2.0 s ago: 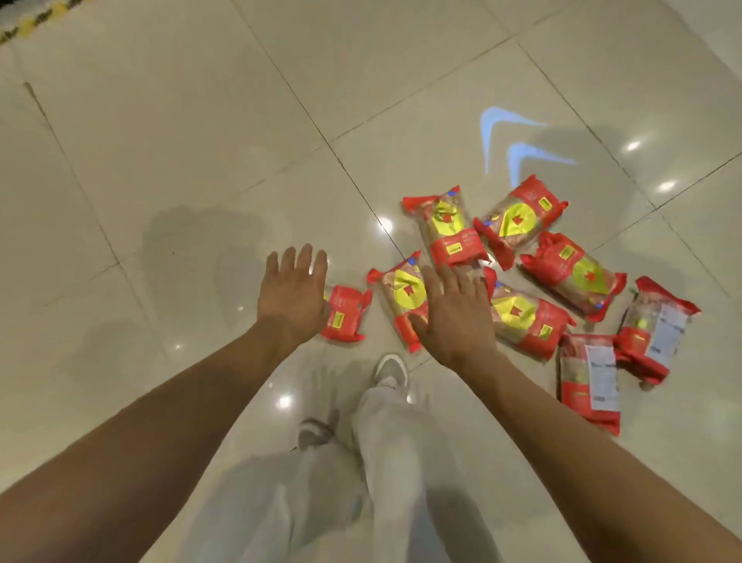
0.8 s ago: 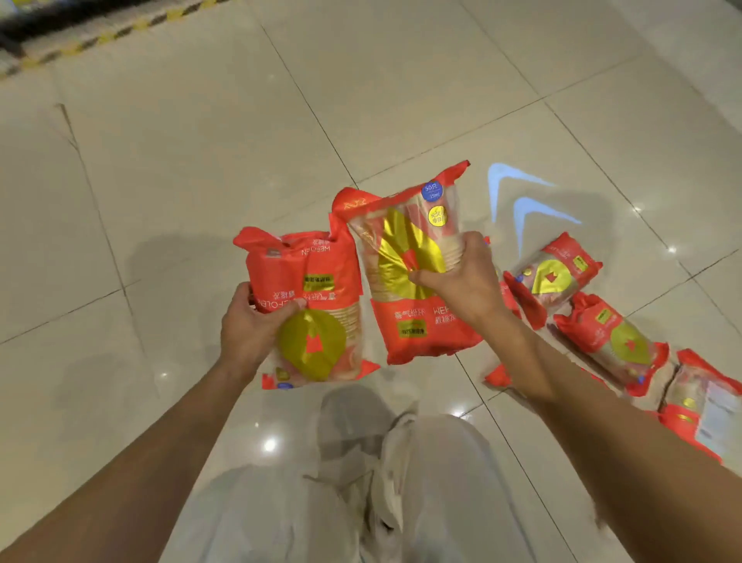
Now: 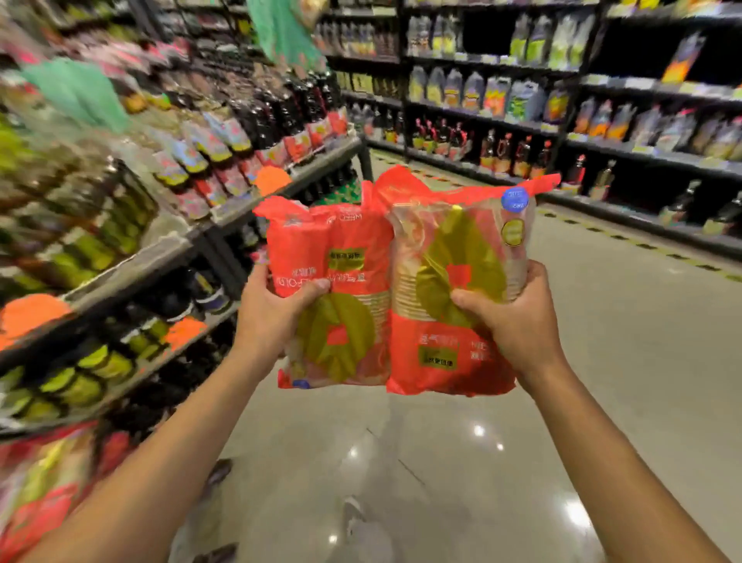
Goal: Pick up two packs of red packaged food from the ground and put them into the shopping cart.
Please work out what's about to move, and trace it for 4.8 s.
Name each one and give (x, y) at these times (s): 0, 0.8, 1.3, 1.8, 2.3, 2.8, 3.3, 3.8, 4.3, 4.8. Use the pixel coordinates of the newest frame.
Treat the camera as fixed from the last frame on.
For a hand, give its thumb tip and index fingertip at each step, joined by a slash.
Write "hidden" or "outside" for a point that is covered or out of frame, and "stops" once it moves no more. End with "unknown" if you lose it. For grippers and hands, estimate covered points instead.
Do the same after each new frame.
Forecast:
red and gold pack: (330, 295) outside outside outside outside outside outside stops
red and gold pack: (457, 288) outside outside outside outside outside outside stops
left hand: (325, 283)/(300, 269) outside outside outside outside outside outside outside outside outside
right hand: (453, 297)/(497, 264) outside outside outside outside outside outside unknown

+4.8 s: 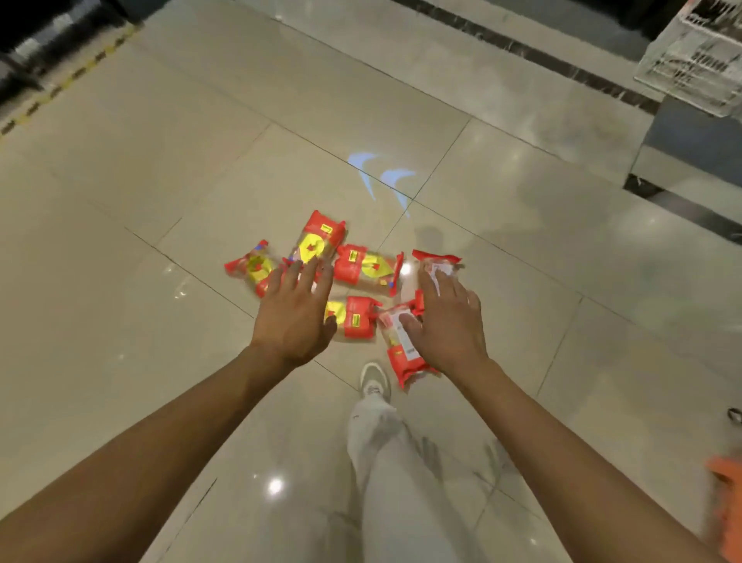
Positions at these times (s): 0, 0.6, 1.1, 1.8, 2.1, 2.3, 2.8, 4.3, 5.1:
red and gold pack: (342, 317) (343, 311) (333, 321) outside hidden hidden hidden hidden hidden
red pack with white label: (405, 342) (402, 331) (396, 323) (205, 177) hidden hidden hidden outside hidden
left hand: (335, 316)/(325, 264) (346, 310)/(350, 285) (343, 321)/(339, 301) outside unknown
right hand: (402, 307)/(426, 263) (398, 324)/(405, 310) (392, 329)/(399, 308) (152, 176)/(186, 67) unknown

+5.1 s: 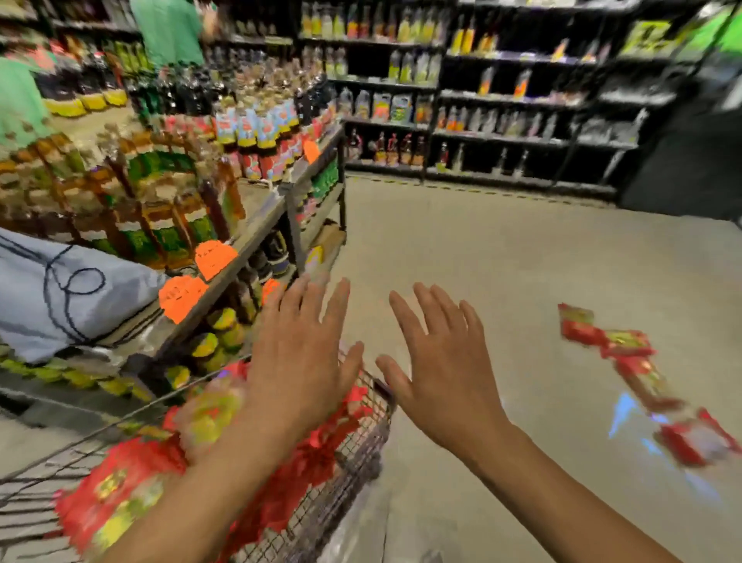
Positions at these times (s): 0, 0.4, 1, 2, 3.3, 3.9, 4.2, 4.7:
red and gold pack: (648, 384) (648, 384) (648, 384) (648, 384) (730, 280) outside (707, 261) (494, 515)
red pack with white label: (698, 440) (698, 440) (698, 440) (698, 440) outside outside (679, 250) (480, 390)
left hand: (362, 343)/(340, 281) (679, 335)/(677, 277) outside (737, 347)/outside (738, 274)/(714, 266) outside/(716, 169) (708, 232)/(645, 239) (486, 474)/(390, 525)
right hand: (382, 349)/(398, 299) (690, 348)/(726, 318) outside outside outside outside (731, 248)/(731, 214) (530, 394)/(507, 345)

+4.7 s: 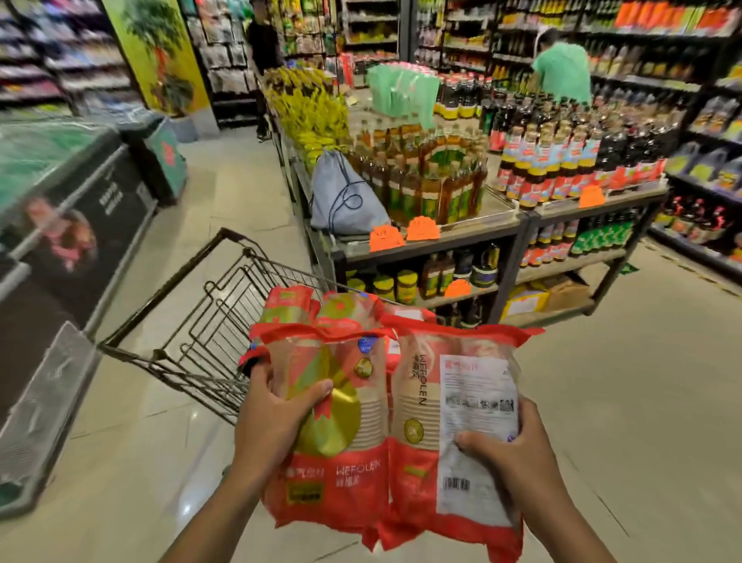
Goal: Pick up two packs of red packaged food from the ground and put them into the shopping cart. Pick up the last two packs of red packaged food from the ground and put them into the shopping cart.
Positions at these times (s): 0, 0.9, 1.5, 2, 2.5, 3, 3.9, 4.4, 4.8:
red and gold pack: (328, 427) (279, 310) (274, 301) stops
red pack with white label: (459, 435) (404, 340) (395, 327) (399, 310) stops
left hand: (331, 381)/(289, 358) (285, 277)/(271, 286) (279, 266)/(270, 266) (303, 238)/(311, 211) (589, 442)/(645, 383) outside outside outside outside
right hand: (455, 443)/(488, 402) (394, 320)/(402, 316) (377, 290)/(398, 280) (307, 236)/(332, 211) (615, 475)/(732, 491) unknown

